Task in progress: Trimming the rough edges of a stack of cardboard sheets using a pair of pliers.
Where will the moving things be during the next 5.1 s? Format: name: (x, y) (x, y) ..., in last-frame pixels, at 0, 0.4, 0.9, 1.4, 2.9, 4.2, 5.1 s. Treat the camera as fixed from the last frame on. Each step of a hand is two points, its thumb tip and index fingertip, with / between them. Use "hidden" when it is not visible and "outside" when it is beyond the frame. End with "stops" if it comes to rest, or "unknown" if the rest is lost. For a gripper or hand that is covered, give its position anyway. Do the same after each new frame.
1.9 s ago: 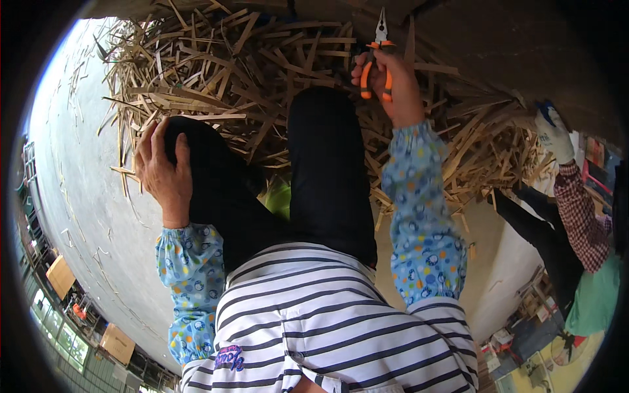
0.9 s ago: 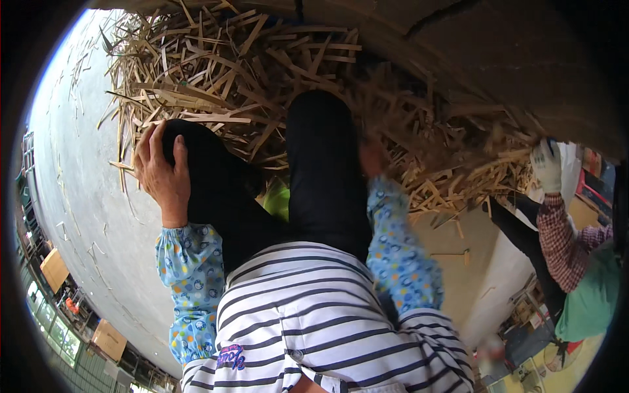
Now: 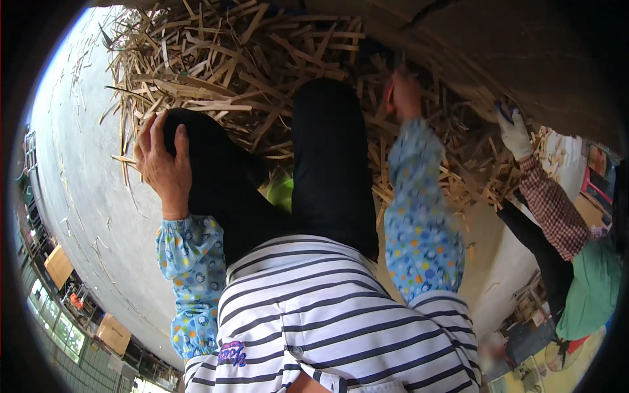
orange-handled needle-nose pliers: (394, 81) (401, 156) (432, 89) (409, 133) (400, 176) (435, 103) (389, 73)
right hand: (394, 78)/(388, 82) (401, 154)/(396, 154) (436, 80)/(428, 83) (406, 135)/(401, 136) (408, 155)/(409, 160) (438, 92)/(433, 95) (387, 65)/(383, 72)

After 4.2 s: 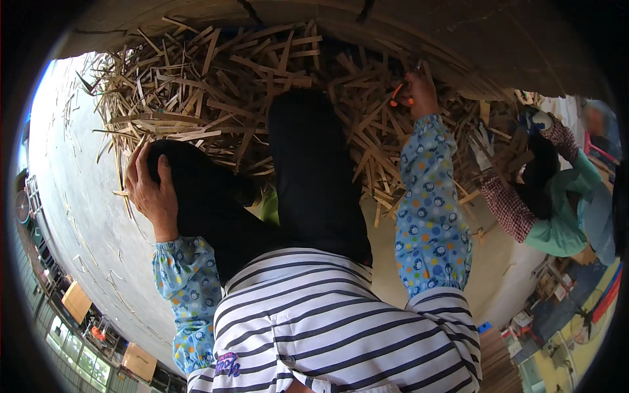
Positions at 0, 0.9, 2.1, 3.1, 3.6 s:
orange-handled needle-nose pliers: (407, 86) (355, 66) (351, 120) (363, 95) (370, 82)
right hand: (408, 74)/(404, 78) (350, 58)/(348, 67) (353, 121)/(346, 125) (366, 167)/(360, 165) (374, 91)/(369, 95)

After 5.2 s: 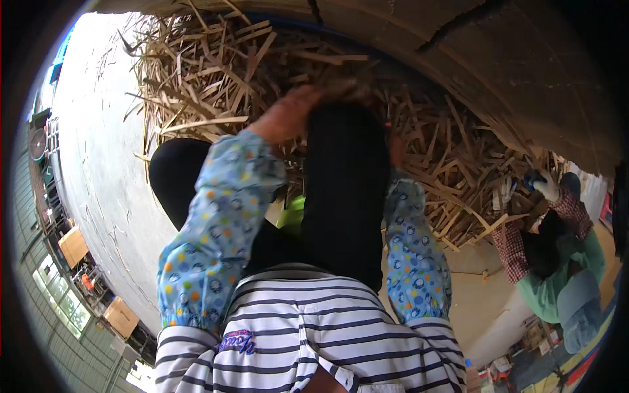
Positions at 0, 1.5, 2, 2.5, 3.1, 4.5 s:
orange-handled needle-nose pliers: hidden (406, 100) (420, 107) (421, 104) (421, 102) (419, 93)
left hand: (320, 116)/(332, 93) (169, 163)/(160, 150) (169, 162)/(161, 148) (164, 163)/(155, 150) (171, 158)/(162, 145) (171, 160)/(163, 147)
right hand: (390, 131)/(395, 128) (403, 97)/(396, 103) (419, 101)/(413, 103) (394, 183)/(397, 170) (420, 88)/(418, 94) (416, 85)/(414, 89)

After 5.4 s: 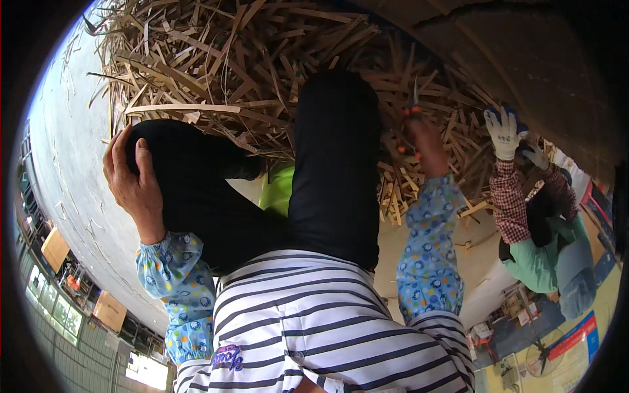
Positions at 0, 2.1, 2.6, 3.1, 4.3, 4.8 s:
orange-handled needle-nose pliers: (413, 118) (430, 92) (421, 170) (436, 98) (412, 82) (426, 158)
right hand: (407, 122)/(401, 120) (436, 87)/(431, 89) (432, 149)/(424, 149) (440, 88)/(430, 93) (416, 72)/(418, 81) (409, 131)/(408, 129)

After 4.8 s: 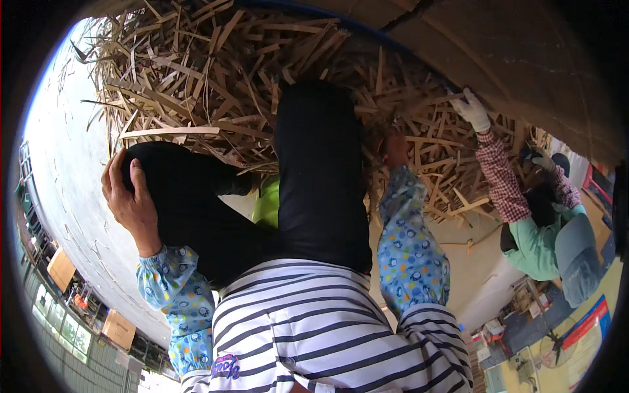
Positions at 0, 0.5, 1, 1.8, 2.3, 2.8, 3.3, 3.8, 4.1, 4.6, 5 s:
orange-handled needle-nose pliers: (383, 145) (350, 75) (358, 147) (365, 105) (370, 78) (370, 113) (367, 87) (381, 104) (357, 85) (313, 45) (235, 89)
right hand: (360, 124)/(359, 123) (357, 65)/(355, 70) (353, 118)/(348, 120) (333, 112)/(332, 111) (370, 69)/(366, 73) (377, 102)/(366, 106) (372, 73)/(363, 77) (379, 102)/(371, 109) (355, 80)/(350, 89) (309, 42)/(306, 46) (231, 96)/(234, 99)

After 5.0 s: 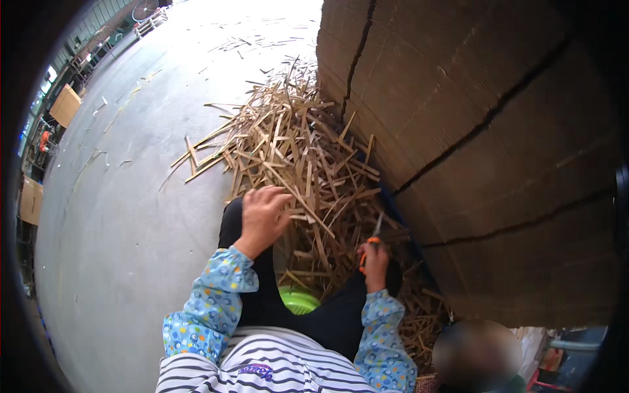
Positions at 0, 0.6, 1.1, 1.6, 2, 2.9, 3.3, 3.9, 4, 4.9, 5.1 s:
orange-handled needle-nose pliers: (372, 244) (422, 135) (438, 96) (452, 115) (470, 139) hidden (586, 172) (553, 136) (486, 203) outside outside
green plastic stool: (298, 303) (298, 303) (288, 326) (308, 323) (278, 312) (254, 348) (142, 276) (145, 127) (155, 131) (374, 254) (399, 274)
left hand: (284, 208)/(283, 194) (239, 259)/(240, 254) (244, 251)/(240, 243) (243, 249)/(247, 250) (268, 236)/(270, 234) (232, 302)/(239, 294) (164, 295)/(175, 296) (135, 168)/(140, 172) (154, 155)/(157, 161) (402, 189)/(397, 196) (444, 231)/(432, 232)
right hand: (369, 245)/(366, 246) (426, 136)/(415, 132) (445, 98)/(436, 104) (455, 117)/(447, 123) (481, 132)/(472, 136) unknown

